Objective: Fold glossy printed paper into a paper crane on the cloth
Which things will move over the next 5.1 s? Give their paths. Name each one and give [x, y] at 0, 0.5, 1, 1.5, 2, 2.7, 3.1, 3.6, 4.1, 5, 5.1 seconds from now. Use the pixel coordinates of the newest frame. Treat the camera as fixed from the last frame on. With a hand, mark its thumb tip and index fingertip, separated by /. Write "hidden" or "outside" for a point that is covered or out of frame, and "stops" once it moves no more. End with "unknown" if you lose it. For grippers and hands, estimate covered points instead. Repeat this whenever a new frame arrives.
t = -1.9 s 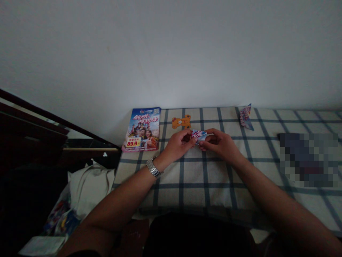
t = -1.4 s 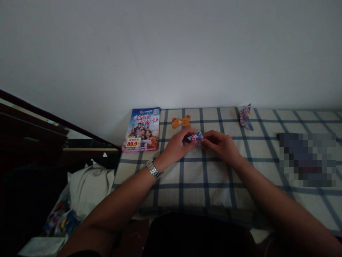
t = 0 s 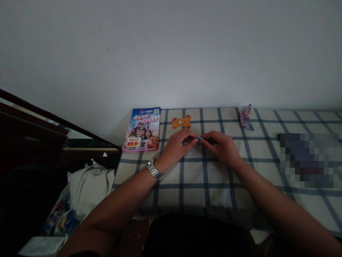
left hand: [198, 141]/[197, 141] [198, 141]/[197, 142] [194, 134]/[192, 134] [192, 132]/[189, 133] [190, 132]/[188, 133] [194, 142]/[196, 140] [195, 145]/[195, 141] [194, 145]/[198, 139] [196, 148]/[199, 140] [196, 146]/[198, 144] [196, 145]/[197, 144]
right hand: [201, 142]/[200, 141] [202, 142]/[199, 143] [205, 136]/[204, 136] [207, 137]/[203, 131] [206, 141]/[202, 138] [206, 140]/[205, 139] [206, 140]/[204, 139] [204, 144]/[202, 140] [203, 145]/[200, 142] stops

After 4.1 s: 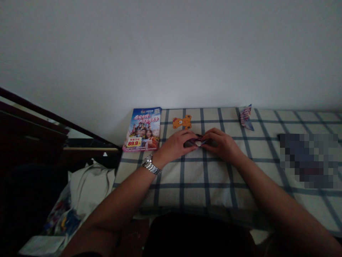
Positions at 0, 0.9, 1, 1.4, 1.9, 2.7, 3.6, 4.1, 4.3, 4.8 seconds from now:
left hand: [197, 148]/[200, 139] [197, 146]/[198, 144] [196, 145]/[198, 143] [197, 143]/[198, 135] [197, 141]/[197, 137] [198, 141]/[198, 140] [200, 145]/[201, 141] [199, 145]/[202, 143] [199, 145]/[202, 143] [196, 142]/[197, 141]
right hand: [203, 145]/[201, 142] [203, 145]/[201, 144] [204, 145]/[203, 144] [204, 144]/[205, 142] [203, 143]/[206, 136] [203, 142]/[201, 142] [204, 140]/[203, 141] [204, 140]/[202, 137] [204, 140]/[202, 140] [203, 142]/[201, 140]

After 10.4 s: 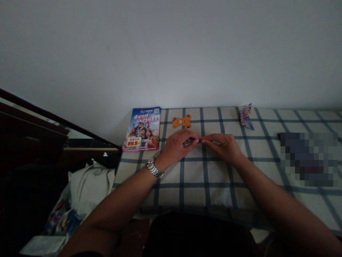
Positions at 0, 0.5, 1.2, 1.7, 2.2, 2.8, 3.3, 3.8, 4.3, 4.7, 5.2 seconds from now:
left hand: [197, 141]/[197, 142] [195, 141]/[196, 141] [196, 141]/[196, 142] [197, 142]/[197, 142] [196, 141]/[196, 142] [198, 143]/[198, 141] [197, 142]/[197, 141] [196, 141]/[196, 141] [197, 141]/[196, 141] [198, 143]/[197, 142] [193, 137]/[194, 134]
right hand: [203, 143]/[199, 141] [204, 142]/[200, 142] [204, 143]/[199, 140] [203, 144]/[198, 143] [203, 143]/[198, 141] [204, 143]/[198, 141] [205, 143]/[199, 142] [205, 143]/[199, 141] [207, 143]/[200, 141] [204, 145]/[199, 143] [210, 137]/[207, 137]

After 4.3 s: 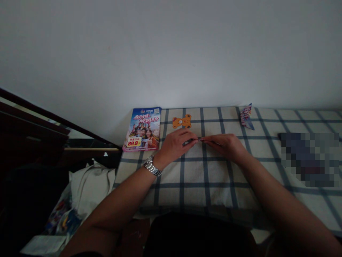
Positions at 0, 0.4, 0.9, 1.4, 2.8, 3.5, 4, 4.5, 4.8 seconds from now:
left hand: [197, 141]/[196, 141] [198, 143]/[197, 142] [193, 137]/[195, 134] [189, 132]/[190, 130] [196, 141]/[200, 134] [191, 136]/[194, 135] [191, 137]/[194, 136] [191, 134]/[189, 132] [195, 136]/[195, 132]
right hand: [207, 143]/[200, 141] [204, 145]/[199, 143] [210, 137]/[208, 136] [210, 135]/[209, 134] [204, 142]/[204, 137] [205, 141]/[205, 139] [205, 143]/[201, 141] [206, 138]/[203, 135] [205, 141]/[201, 134]

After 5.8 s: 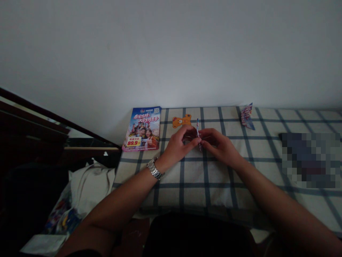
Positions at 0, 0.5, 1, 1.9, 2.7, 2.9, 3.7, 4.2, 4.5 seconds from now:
left hand: [201, 140]/[197, 133] [200, 139]/[196, 135] [198, 137]/[196, 139] [200, 139]/[195, 137] [199, 140]/[195, 136] [197, 137]/[196, 134] [201, 144]/[204, 132] stops
right hand: [202, 143]/[199, 135] [200, 145]/[199, 135] [199, 146]/[198, 132] [202, 144]/[194, 136] [203, 142]/[196, 142] [203, 140]/[200, 139] stops

